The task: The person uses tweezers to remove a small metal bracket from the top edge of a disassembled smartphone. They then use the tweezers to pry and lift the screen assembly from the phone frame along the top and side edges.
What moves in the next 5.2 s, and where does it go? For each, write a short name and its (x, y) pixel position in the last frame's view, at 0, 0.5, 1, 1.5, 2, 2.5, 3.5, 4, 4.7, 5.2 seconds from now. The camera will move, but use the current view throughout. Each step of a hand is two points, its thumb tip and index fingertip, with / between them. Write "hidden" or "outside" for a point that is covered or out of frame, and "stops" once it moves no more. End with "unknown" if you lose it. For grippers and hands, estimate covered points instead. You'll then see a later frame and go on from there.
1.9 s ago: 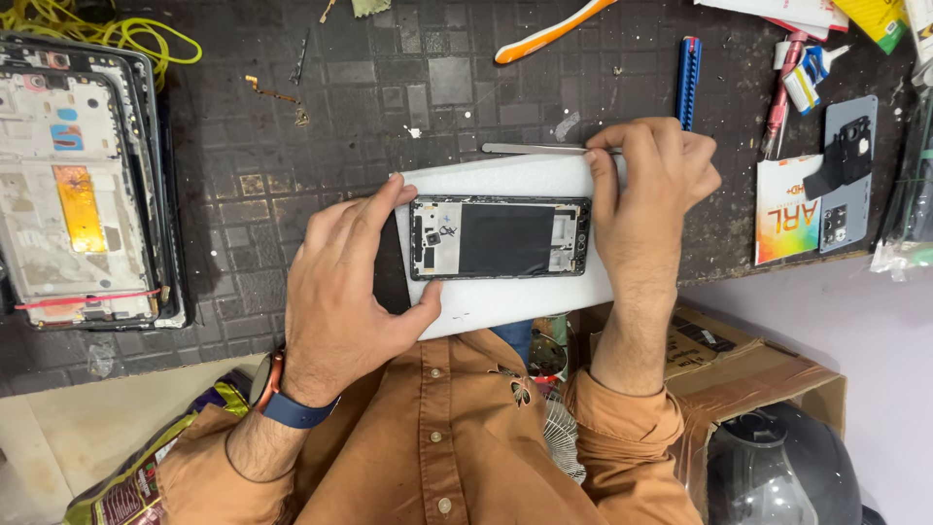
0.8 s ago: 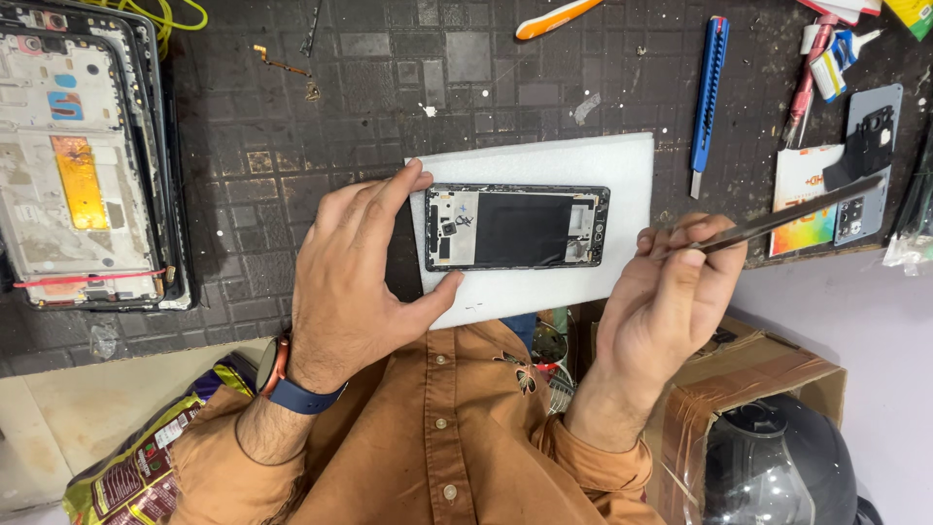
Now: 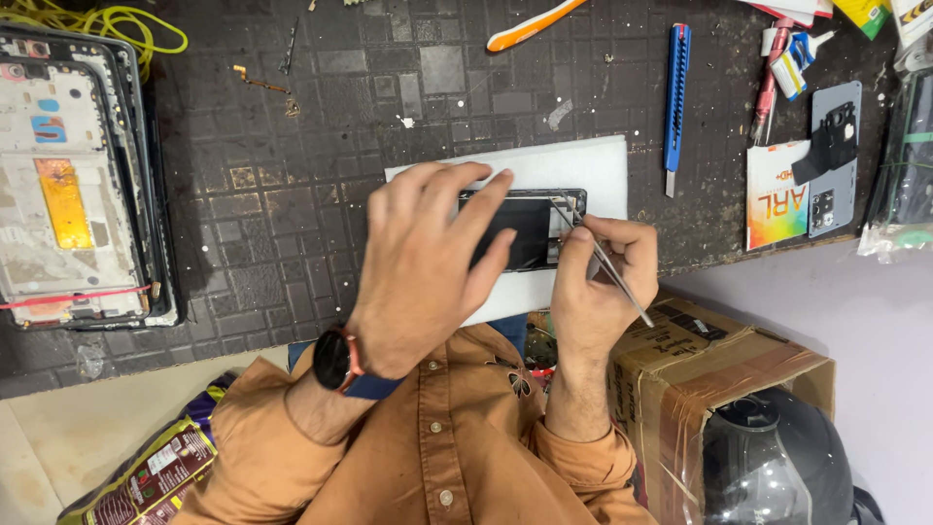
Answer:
metal tweezers: (602, 262) (597, 259) (595, 255) (590, 252) (587, 251) (590, 253) (579, 255) (573, 253) (726, 154) (735, 146)
left hand: (506, 240)/(501, 174) (520, 227)/(528, 186) (523, 227)/(529, 183) (522, 224)/(528, 180) (521, 223)/(530, 179) (523, 222)/(529, 178) (522, 225)/(529, 179) (519, 224)/(526, 178) (523, 229)/(528, 187) (524, 228)/(528, 186)
right hand: (584, 228)/(594, 226) (566, 232)/(580, 232) (564, 230)/(578, 232) (557, 227)/(572, 232) (555, 224)/(571, 228) (559, 225)/(574, 231) (557, 234)/(571, 229) (552, 232)/(564, 229) (706, 171)/(742, 176) (675, 175)/(694, 182)

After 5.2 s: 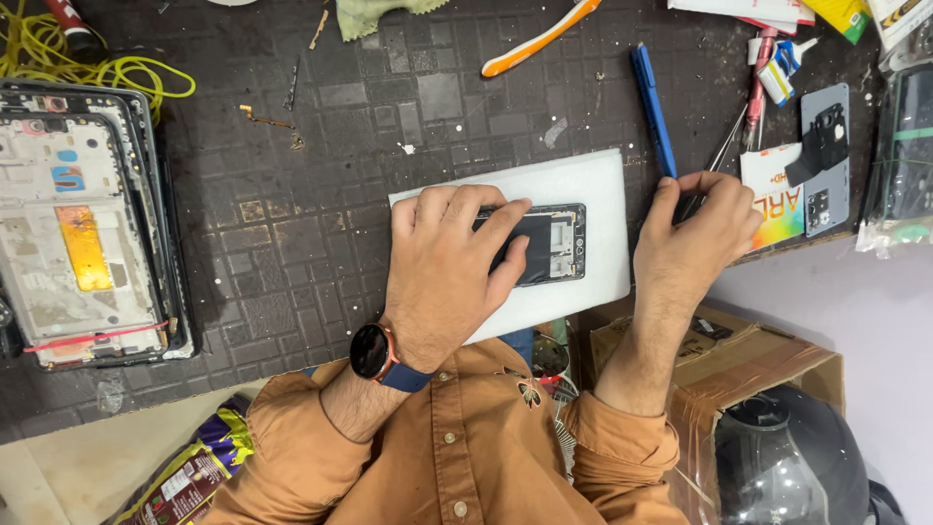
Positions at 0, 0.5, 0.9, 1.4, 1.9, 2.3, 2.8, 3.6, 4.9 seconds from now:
disassembled smartphone frame: (501, 246) (503, 250) (502, 252) (502, 250) (502, 250) (502, 250) (502, 250) (502, 250) (524, 250)
blue utility knife: (656, 121) (668, 98) stops
tiny metal bracket: (601, 76) (601, 76) (569, 146) (525, 242) (523, 248) (527, 253) hidden hidden hidden
left hand: (521, 244)/(523, 203) (522, 249)/(525, 209) (517, 247)/(527, 209) (519, 251)/(520, 230) (519, 248)/(510, 239) (525, 251)/(517, 248) (515, 247)/(490, 246) (450, 214)/(434, 218) (505, 289)/(489, 230)
right hand: (667, 183)/(686, 188) (621, 103)/(627, 80) (614, 107)/(620, 118) (529, 240)/(537, 233) (520, 259)/(528, 246) (530, 258)/(536, 250) (582, 256)/(577, 254) (640, 210)/(639, 229) (647, 213)/(645, 213)

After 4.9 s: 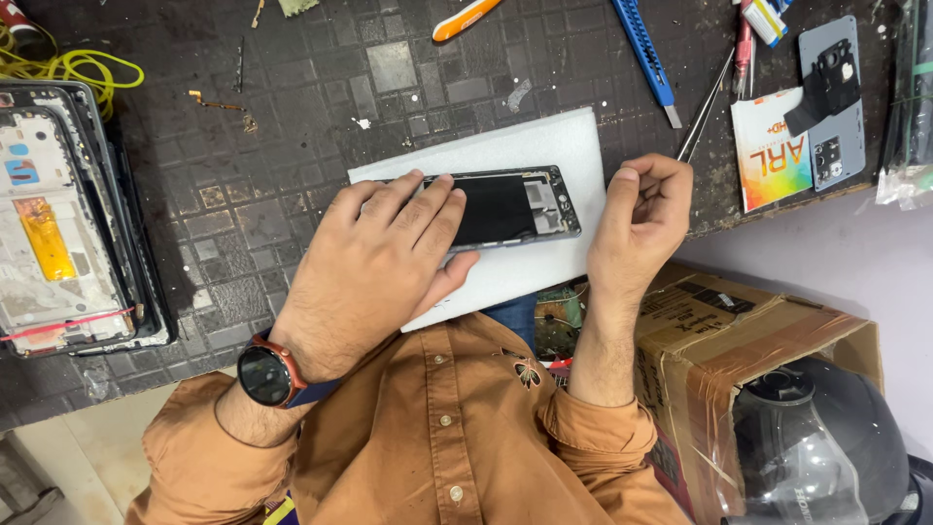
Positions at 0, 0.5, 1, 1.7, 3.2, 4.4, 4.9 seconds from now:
disassembled smartphone frame: (488, 211) (502, 229) (467, 238) stops
left hand: (471, 255)/(450, 193) (477, 223)/(461, 210) (452, 223)/(446, 204) (456, 221)/(447, 197) stops
right hand: (631, 169)/(629, 169) (637, 172)/(630, 173) (610, 165)/(616, 162) (487, 207)/(487, 192) (529, 204)/(529, 209) (569, 199)/(570, 200) (496, 214)/(509, 204)

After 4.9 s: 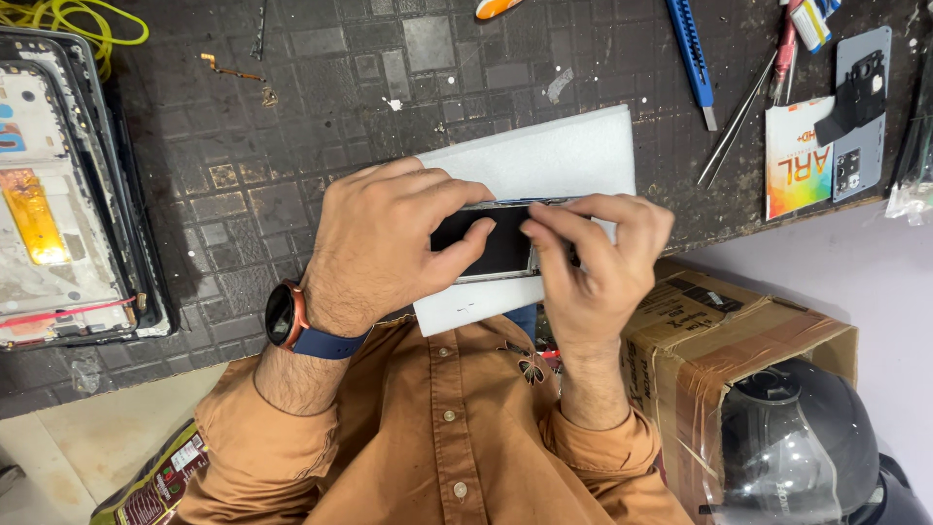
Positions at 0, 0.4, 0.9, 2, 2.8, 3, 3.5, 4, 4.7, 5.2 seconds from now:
disassembled smartphone frame: (490, 239) (484, 242) (486, 241) (480, 266) (489, 261) stops
left hand: (487, 225)/(477, 199) (483, 225)/(478, 196) (482, 225)/(477, 196) (479, 248)/(463, 231) (480, 245)/(469, 225) stops
right hand: (523, 218)/(539, 209) (498, 210)/(506, 193) (499, 209)/(509, 188) (501, 204)/(503, 182) (670, 207)/(669, 192) (665, 218)/(667, 188) (654, 212)/(659, 170) (645, 248)/(649, 185) (660, 267)/(649, 208) (644, 216)/(650, 151)

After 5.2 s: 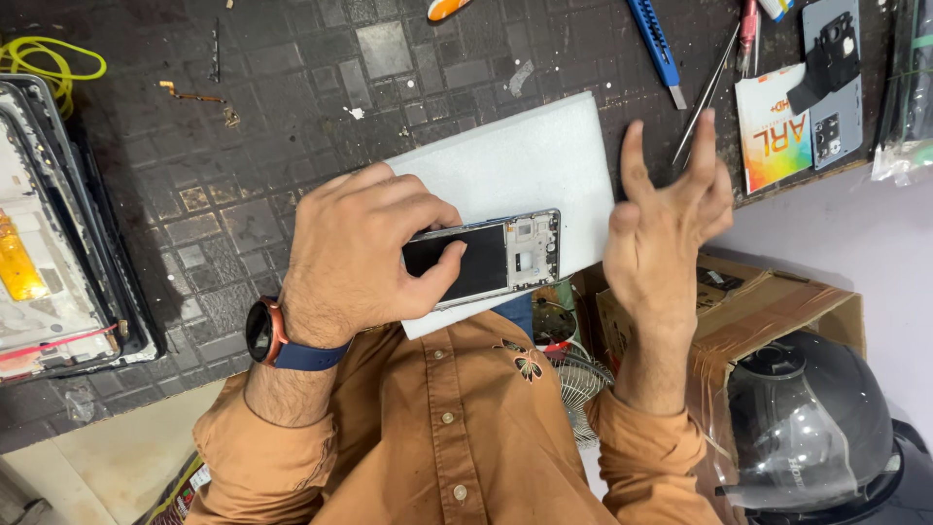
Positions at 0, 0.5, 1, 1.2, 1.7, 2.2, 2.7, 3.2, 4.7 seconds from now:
right hand: (620, 204)/(624, 139) (639, 267)/(623, 208) (622, 238)/(617, 179) (635, 273)/(622, 213) (629, 220)/(640, 213) (660, 192)/(654, 205) (543, 232)/(561, 233) (476, 237)/(486, 227) (684, 128)/(712, 119)

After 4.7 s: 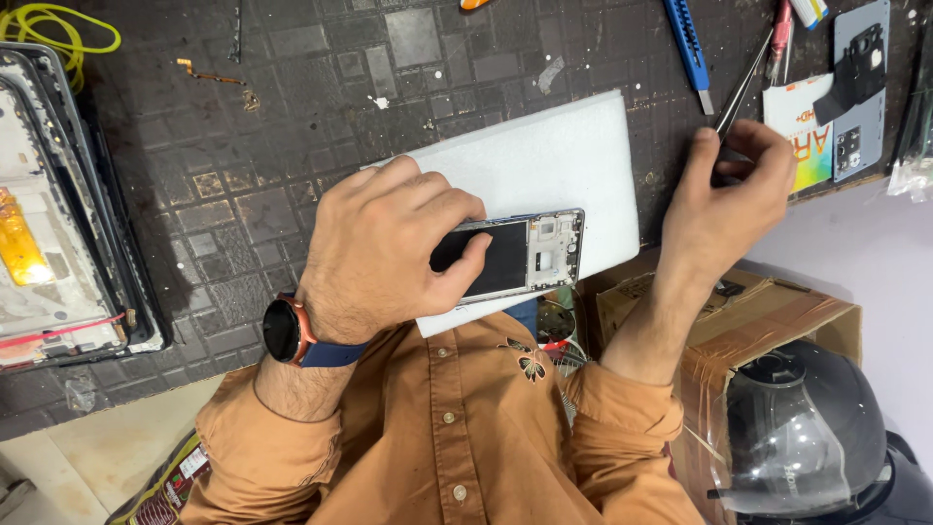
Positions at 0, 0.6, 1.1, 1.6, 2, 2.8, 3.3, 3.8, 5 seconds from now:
metal tweezers: (738, 99) (775, 183) (610, 219) (578, 226) stops
right hand: (711, 133)/(741, 126) (772, 188)/(778, 171) (549, 219)/(565, 206) (528, 227)/(540, 216) (527, 224)/(537, 214) stops

